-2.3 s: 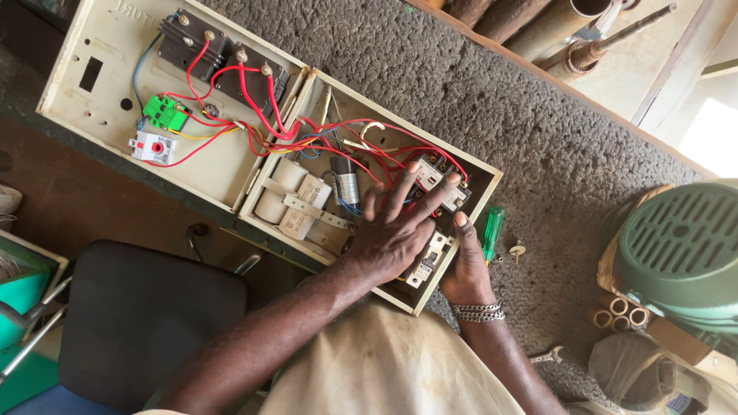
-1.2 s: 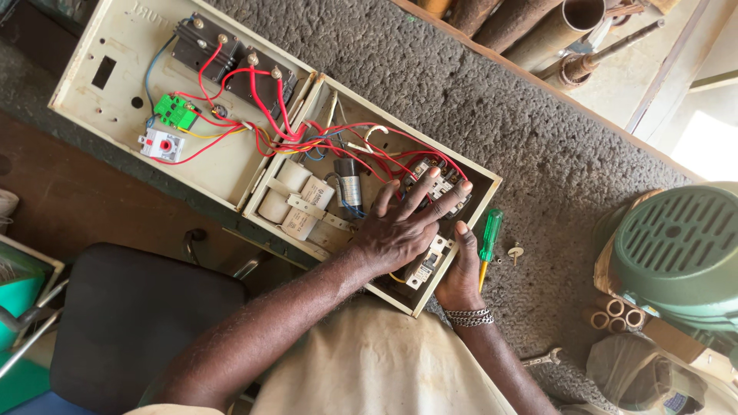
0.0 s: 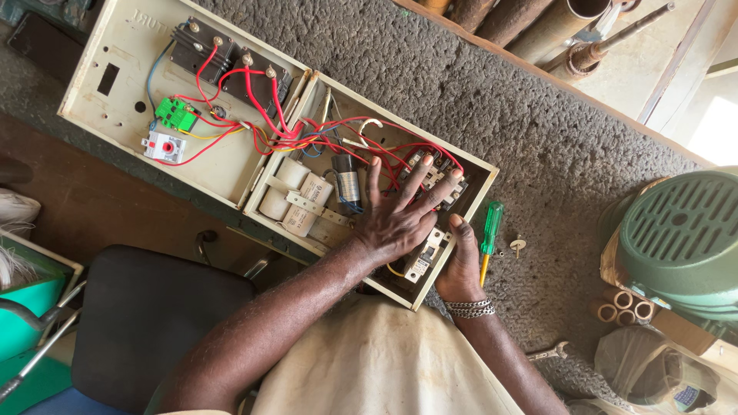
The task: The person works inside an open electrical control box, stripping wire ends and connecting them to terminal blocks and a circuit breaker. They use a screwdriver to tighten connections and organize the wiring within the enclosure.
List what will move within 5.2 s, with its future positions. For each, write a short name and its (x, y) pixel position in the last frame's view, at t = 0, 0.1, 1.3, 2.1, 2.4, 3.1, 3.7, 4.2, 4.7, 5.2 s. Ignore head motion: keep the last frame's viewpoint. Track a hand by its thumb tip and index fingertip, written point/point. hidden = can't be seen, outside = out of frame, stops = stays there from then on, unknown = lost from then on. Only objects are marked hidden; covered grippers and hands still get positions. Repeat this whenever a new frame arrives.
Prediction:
open beige electrical control box: (283, 144) (281, 141) (282, 140) (281, 139) (279, 139) (286, 136) (298, 137) (286, 140) stops
left hand: (435, 210)/(440, 196) (434, 210)/(441, 193) (436, 208)/(433, 199) (437, 209)/(431, 201) (437, 212)/(431, 205) (406, 233)/(403, 234) (422, 216)/(412, 211) (426, 201)/(450, 167) (432, 199)/(438, 184) (431, 206)/(425, 202)
right hand: (457, 218)/(440, 203) (456, 221)/(438, 206) (455, 224)/(438, 211) (455, 225)/(438, 210) (453, 224)/(437, 212) (459, 215)/(439, 202) (458, 208)/(444, 185) (455, 219)/(439, 193) (451, 223)/(431, 209) (456, 223)/(435, 204)

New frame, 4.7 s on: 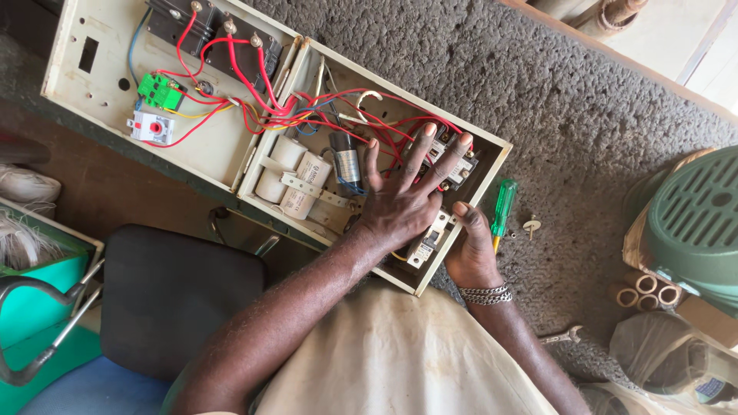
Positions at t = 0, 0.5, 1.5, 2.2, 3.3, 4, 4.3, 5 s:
open beige electrical control box: (274, 119) (278, 117) (274, 123) (273, 135) (280, 130) (284, 132) stops
left hand: (440, 181)/(448, 165) (439, 189)/(433, 185) (435, 191)/(440, 178) (437, 207)/(433, 200) (410, 227)/(410, 225) (436, 205)/(434, 198) (435, 211)/(427, 199) (441, 200)/(430, 206)

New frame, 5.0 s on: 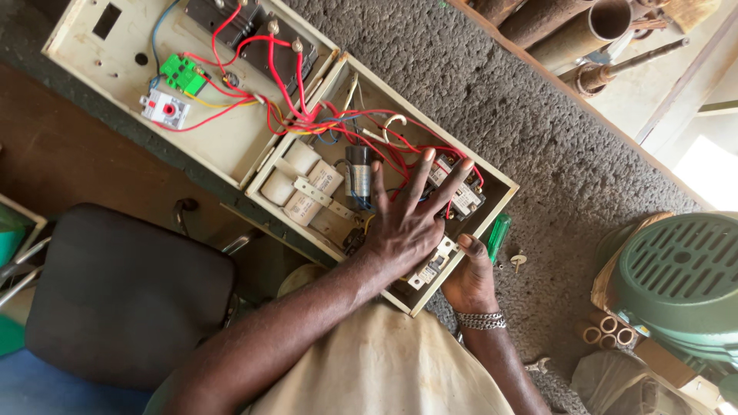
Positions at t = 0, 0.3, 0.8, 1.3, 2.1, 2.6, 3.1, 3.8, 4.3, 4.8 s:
left hand: (437, 222)/(424, 225) (442, 216)/(478, 201) (436, 228)/(436, 222) (445, 226)/(450, 212) (423, 218)/(419, 211) (416, 213)/(414, 205) (418, 228)/(415, 222) (354, 239)/(349, 228) (355, 252)/(354, 245) (394, 242)/(387, 239)
right hand: (463, 239)/(447, 211) (462, 238)/(446, 215) (462, 240)/(447, 214) (460, 241)/(446, 214) (464, 227)/(448, 211) (457, 228)/(443, 206) (458, 234)/(442, 212) (456, 224)/(435, 224) (456, 233)/(442, 225) (455, 238)/(443, 218)

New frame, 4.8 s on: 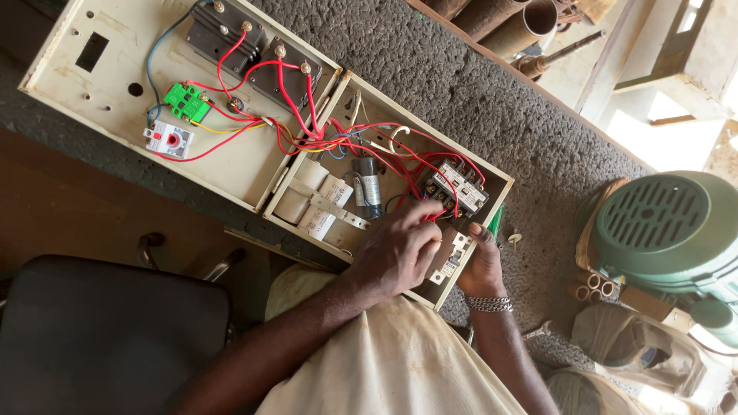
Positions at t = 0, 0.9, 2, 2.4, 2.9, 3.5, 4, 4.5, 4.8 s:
left hand: (437, 242)/(430, 240) (446, 241)/(465, 218) (434, 248)/(433, 243) (434, 245)/(429, 241) (432, 234)/(429, 232) (442, 232)/(442, 226) (446, 230)/(439, 235) (446, 229)/(442, 228) (445, 228)/(443, 223)
right hand: (474, 227)/(454, 211) (468, 232)/(448, 212) (468, 237)/(452, 214) (468, 236)/(450, 220) (469, 235)/(442, 224) (469, 236)/(441, 227) (471, 232)/(444, 221) (479, 233)/(447, 211) (474, 232)/(442, 214)

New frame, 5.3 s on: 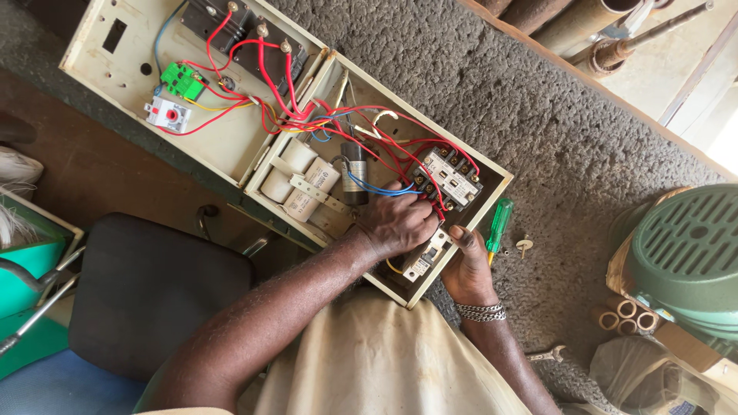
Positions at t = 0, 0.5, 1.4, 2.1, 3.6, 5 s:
open beige electrical control box: (289, 123) (287, 126) (288, 125) (285, 124) (287, 116) (304, 144)
left hand: (426, 224)/(420, 225) (425, 222)/(419, 226) (428, 228)/(421, 225) (426, 226)/(420, 225) (403, 248)/(407, 233) (536, 260)/(529, 254)
right hand: (460, 230)/(441, 210) (458, 231)/(441, 212) (458, 232)/(441, 212) (457, 231)/(439, 212) (455, 220)/(442, 212) (466, 239)/(461, 225)

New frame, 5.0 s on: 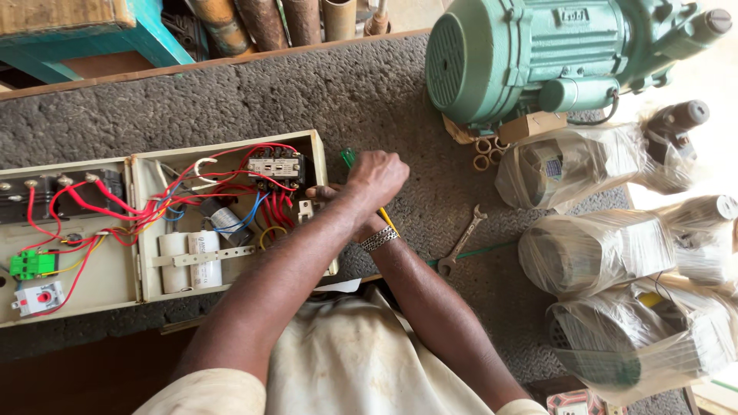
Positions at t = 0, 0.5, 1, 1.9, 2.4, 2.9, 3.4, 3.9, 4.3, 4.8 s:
open beige electrical control box: (136, 228) (133, 231) (135, 229) (141, 233) (144, 227) (136, 217) stops
left hand: (387, 175)/(381, 176) (383, 175)/(378, 174) (381, 174)/(378, 169) (278, 238)/(273, 236) (288, 198)/(287, 195) (289, 186)/(289, 173) (287, 190)/(287, 177) (290, 192)/(290, 170) (292, 195)/(291, 185) (291, 189)/(288, 184)

